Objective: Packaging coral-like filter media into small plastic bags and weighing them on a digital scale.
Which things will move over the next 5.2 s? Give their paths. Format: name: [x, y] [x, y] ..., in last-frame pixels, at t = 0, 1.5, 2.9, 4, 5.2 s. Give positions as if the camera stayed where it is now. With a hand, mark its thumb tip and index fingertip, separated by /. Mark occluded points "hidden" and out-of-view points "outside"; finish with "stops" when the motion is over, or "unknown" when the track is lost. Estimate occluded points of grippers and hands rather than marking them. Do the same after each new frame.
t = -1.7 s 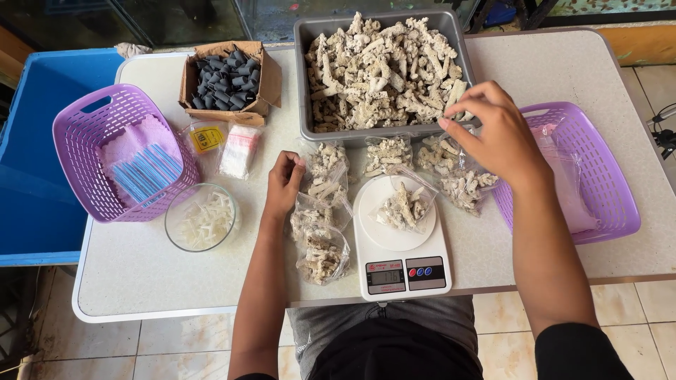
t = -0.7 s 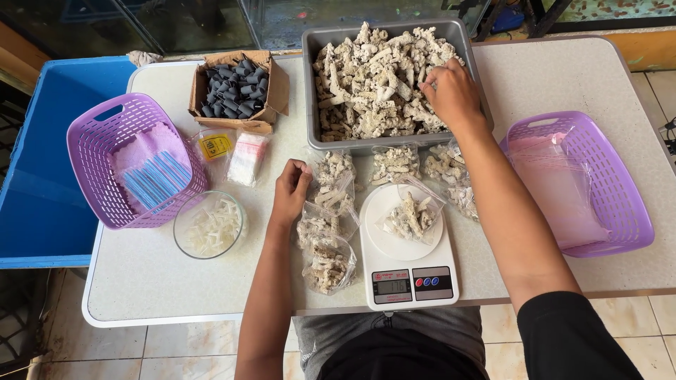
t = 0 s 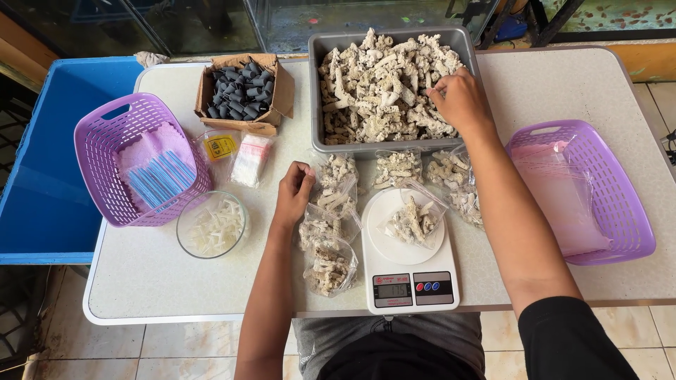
small whitish coral piece: [430, 92] [425, 216] hidden hidden hidden
right hand: [429, 93]/[435, 94] [427, 221]/[434, 216] [453, 110]/[447, 104] [433, 103]/[440, 97] [455, 115]/[460, 122]

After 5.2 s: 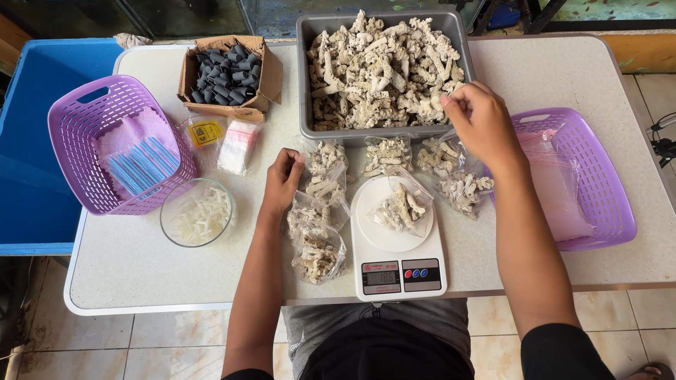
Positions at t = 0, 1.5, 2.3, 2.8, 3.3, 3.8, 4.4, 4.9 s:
small whitish coral piece: [443, 96] [407, 210] [410, 212] [412, 206] [411, 210] [412, 206] stops
right hand: [447, 100]/[452, 108] [413, 216]/[412, 210] [416, 221]/[416, 214] [420, 215]/[413, 208] [418, 222]/[414, 207] [418, 212]/[419, 204] [426, 204]/[426, 198] [436, 198]/[435, 190]

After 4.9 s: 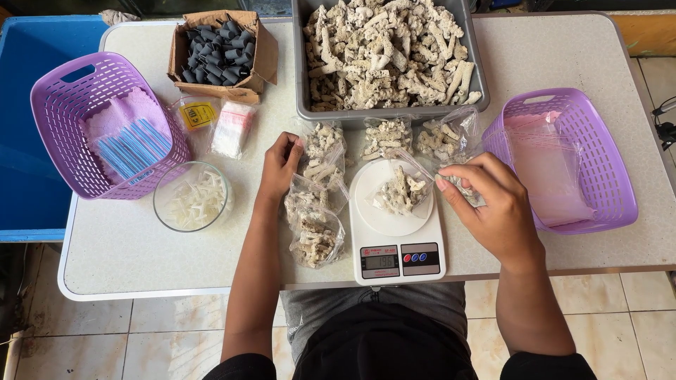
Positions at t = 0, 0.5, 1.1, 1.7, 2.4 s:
small whitish coral piece: [418, 185] [412, 200] stops
right hand: [440, 181]/[438, 172] [412, 205]/[418, 199] [414, 208]/[420, 201] [423, 201]/[428, 191] [462, 165]/[479, 142]

